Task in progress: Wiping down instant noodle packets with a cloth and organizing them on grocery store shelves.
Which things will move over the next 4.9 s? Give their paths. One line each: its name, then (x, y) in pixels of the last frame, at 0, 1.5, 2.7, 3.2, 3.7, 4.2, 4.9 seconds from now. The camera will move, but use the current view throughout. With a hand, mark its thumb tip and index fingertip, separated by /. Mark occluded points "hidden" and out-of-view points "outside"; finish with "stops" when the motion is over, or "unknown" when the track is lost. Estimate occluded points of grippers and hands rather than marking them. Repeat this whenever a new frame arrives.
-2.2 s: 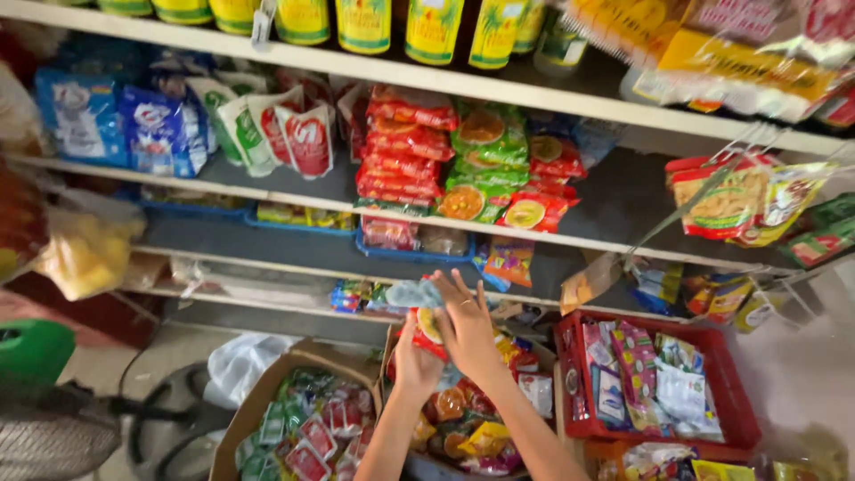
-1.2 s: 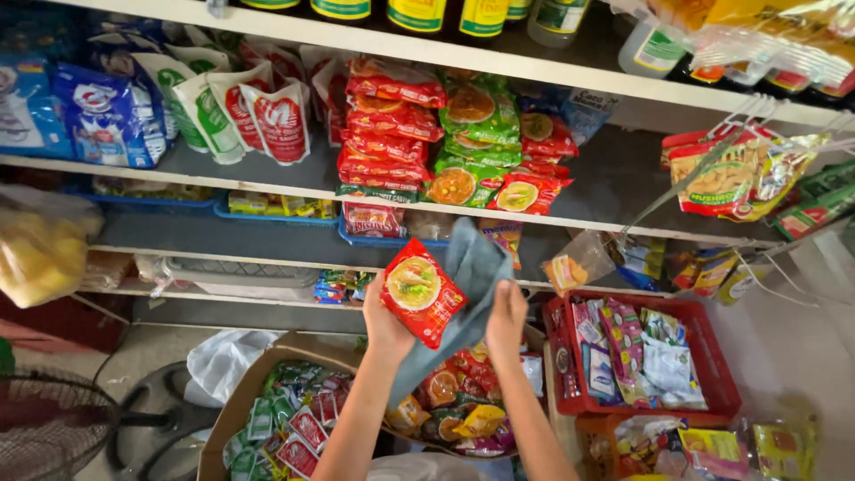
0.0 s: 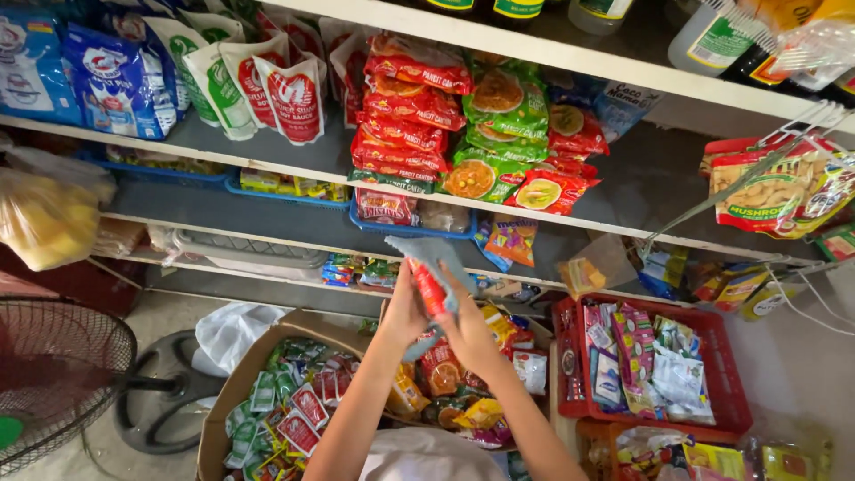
blue-grey cloth: (438, 267) (425, 305) (463, 332) (491, 307) (527, 335) (443, 292) (470, 284)
red instant noodle packet: (427, 289) hidden (455, 332) (447, 295) (478, 297) (467, 276) (462, 296)
left hand: (402, 260)/(435, 258) (419, 278)/(434, 270) (446, 286)/(467, 287) (427, 264)/(462, 273) (455, 288)/(459, 285) (417, 284)/(437, 267) (413, 272)/(457, 271)
right hand: (436, 307)/(441, 268) (429, 303)/(417, 269) (469, 274)/(462, 245) (444, 342)/(472, 290) (595, 285)/(575, 277) (431, 323)/(417, 288) (448, 304)/(440, 273)

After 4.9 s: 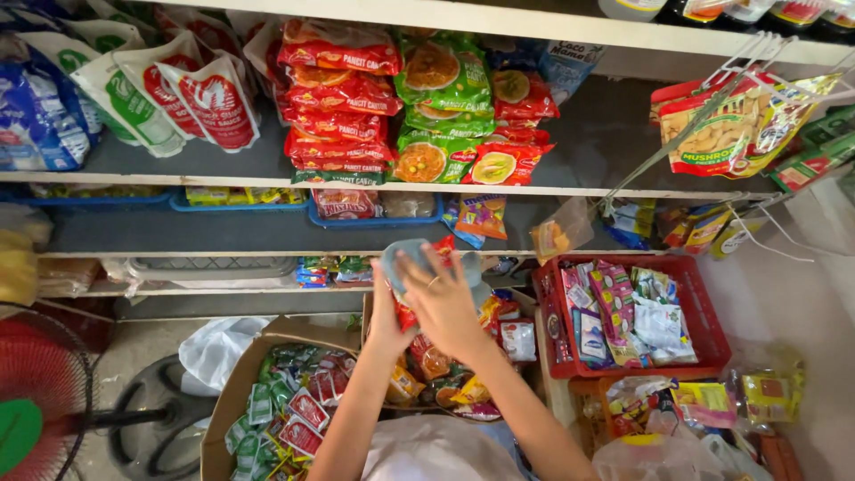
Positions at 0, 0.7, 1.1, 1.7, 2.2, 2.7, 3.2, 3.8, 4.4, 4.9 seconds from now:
blue-grey cloth: (425, 270) (503, 325) (525, 325) (524, 223) (529, 240) (526, 210) (526, 185) (533, 206) (524, 321) (476, 382)
red instant noodle packet: (421, 283) (466, 266) (544, 215) (535, 132) (530, 96) (545, 103) (535, 64) (533, 88) stops
left hand: (367, 267)/(416, 257) (428, 243)/(445, 246) (506, 238)/(502, 211) (504, 156)/(490, 144) (499, 120)/(485, 104) (514, 122)/(503, 109) (514, 88)/(509, 70) (499, 124)/(501, 108) (524, 324)/(522, 314) (460, 333)/(459, 334)
right hand: (406, 294)/(392, 264) (510, 278)/(497, 258) (552, 246)/(555, 233) (552, 161)/(555, 154) (540, 152)/(553, 123) (555, 143)/(560, 120) (552, 85)/(546, 73) (583, 114)/(577, 115) (535, 298)/(545, 287) (487, 344)/(490, 339)

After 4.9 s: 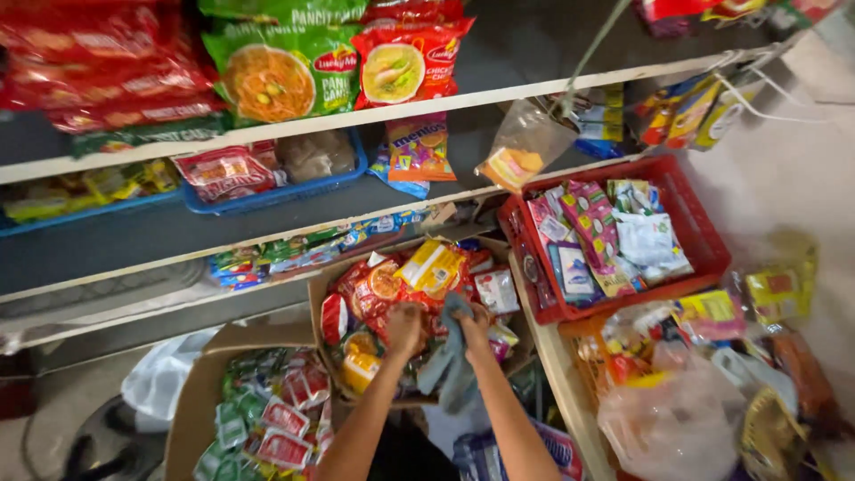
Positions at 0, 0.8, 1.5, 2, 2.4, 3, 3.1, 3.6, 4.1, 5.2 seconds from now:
blue-grey cloth: (452, 358) (446, 363) (460, 356) (426, 448) (408, 349) (345, 393) (348, 390) (351, 269) (377, 253) (425, 300)
red instant noodle packet: hidden (423, 303) (418, 343) (445, 299) (389, 359) (400, 277) (401, 276) (374, 363) (359, 337) (375, 328)
yellow noodle packet: (432, 267) (383, 317) (355, 328) (355, 328) (355, 328) hidden hidden hidden hidden hidden
left hand: (419, 304)/(419, 306) (377, 333)/(355, 328) (413, 335)/(431, 329) (350, 358)/(391, 310) (341, 345)/(384, 319) (295, 367)/(327, 308) (318, 373)/(355, 325) (247, 363)/(320, 331) (250, 340)/(331, 302) (320, 337)/(297, 312)
right hand: (455, 310)/(459, 302) (433, 305)/(453, 299) (436, 349)/(459, 297) (329, 441)/(373, 334) (408, 317)/(411, 271) (260, 454)/(263, 346) (257, 434)/(226, 345) (397, 290)/(383, 274) (410, 298)/(418, 258) (425, 314)/(418, 303)

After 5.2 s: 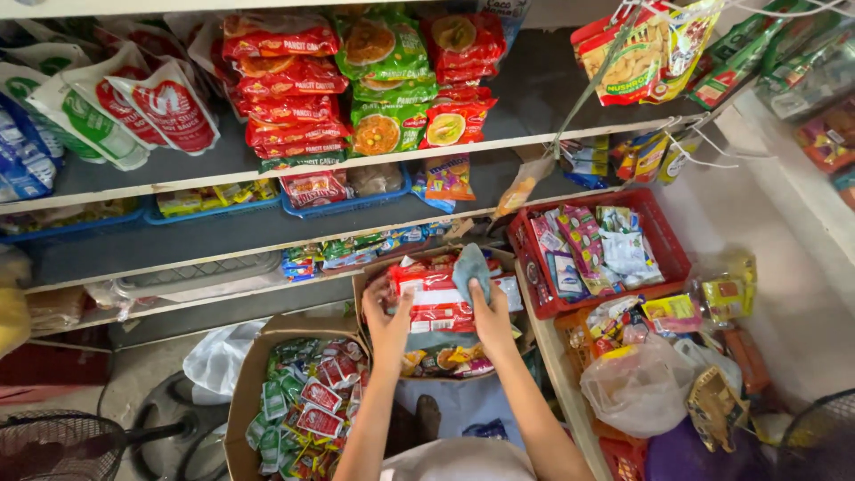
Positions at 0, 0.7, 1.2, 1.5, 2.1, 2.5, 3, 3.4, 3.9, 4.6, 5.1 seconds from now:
blue-grey cloth: (470, 277) (458, 292) (456, 296) (481, 292) (422, 300) (481, 314) (425, 304) (465, 288) (442, 264) (465, 317) (419, 288)
red instant noodle packet: (436, 297) (404, 303) (427, 306) (412, 296) (425, 333) (405, 313) (443, 270) (425, 303) (422, 274) (430, 285) (439, 253)
left hand: (408, 296)/(392, 283) (394, 302)/(421, 288) (397, 306)/(422, 295) (386, 294)/(394, 269) (412, 320)/(426, 312) (357, 309)/(381, 280) (393, 301)/(412, 284) (382, 306)/(409, 291) (390, 294)/(421, 273) (395, 296)/(404, 282) (392, 303)/(392, 280)
right hand: (471, 283)/(465, 279) (441, 316)/(445, 302) (465, 272)/(461, 271) (515, 284)/(509, 306) (447, 292)/(438, 281) (525, 275)/(508, 273) (416, 315)/(407, 278) (488, 265)/(477, 260) (445, 285)/(442, 262) (451, 278)/(454, 273) (392, 293)/(401, 253)

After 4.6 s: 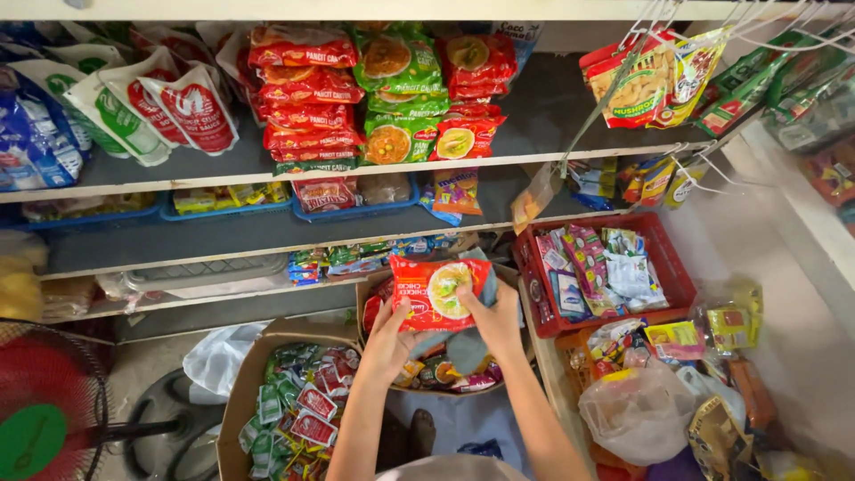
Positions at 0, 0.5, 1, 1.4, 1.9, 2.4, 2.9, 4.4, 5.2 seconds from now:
blue-grey cloth: (470, 327) (428, 295) (447, 316) (425, 323) (485, 339) (483, 347) (511, 261) (493, 213) (487, 297)
red instant noodle packet: (438, 294) (448, 263) (392, 287) (403, 259) (436, 323) (470, 254) (494, 161) (484, 89) (475, 124)
left hand: (403, 302)/(412, 289) (400, 308)/(401, 286) (367, 305)/(373, 284) (380, 295)/(388, 279) (420, 299)/(419, 293) (446, 297)/(441, 280) (473, 179)/(454, 170) (481, 119)/(478, 110) (488, 280)/(488, 265)
right hand: (459, 288)/(462, 283) (402, 298)/(412, 259) (485, 276)/(485, 269) (405, 317)/(389, 287) (451, 306)/(451, 261) (503, 248)/(495, 246) (517, 183)/(529, 163) (501, 132)/(506, 109) (489, 268)/(489, 250)

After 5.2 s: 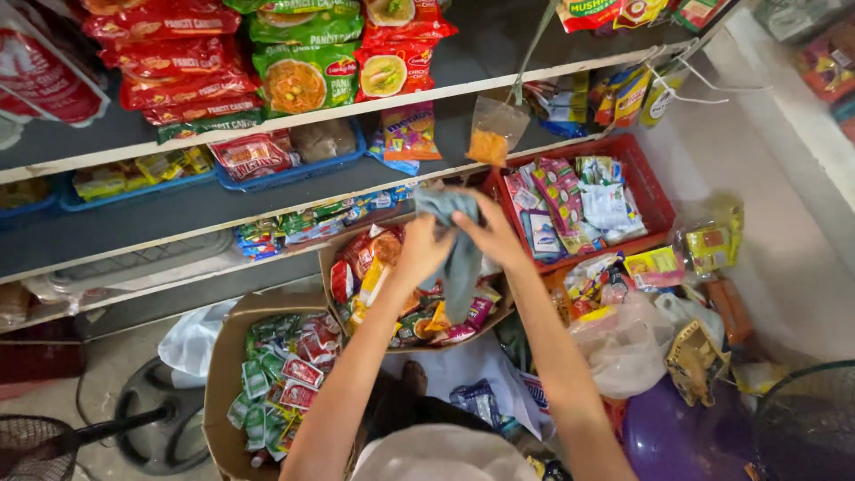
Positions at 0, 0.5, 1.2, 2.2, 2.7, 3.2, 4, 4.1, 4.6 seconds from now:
blue-grey cloth: (454, 247) (451, 315) (452, 301) (417, 189) (449, 305) (453, 233) (408, 286) (424, 277) (436, 274)
red instant noodle packet: hidden hidden (433, 275) (390, 207) (409, 255) (393, 257) (398, 234) (393, 237) (419, 213)
left hand: (455, 227)/(452, 209) (424, 269)/(429, 274) (429, 254)/(438, 259) (359, 153)/(413, 138) (410, 227)/(420, 218) (349, 226)/(383, 211) (355, 210)/(390, 197) (348, 212)/(388, 200) (375, 254)/(375, 223)
right hand: (452, 214)/(450, 192) (478, 266)/(482, 273) (454, 258)/(457, 257) (430, 209)/(433, 169) (438, 192)/(426, 159) (465, 198)/(459, 189) (436, 292)/(408, 277) (450, 272)/(429, 262) (372, 287)/(341, 252)

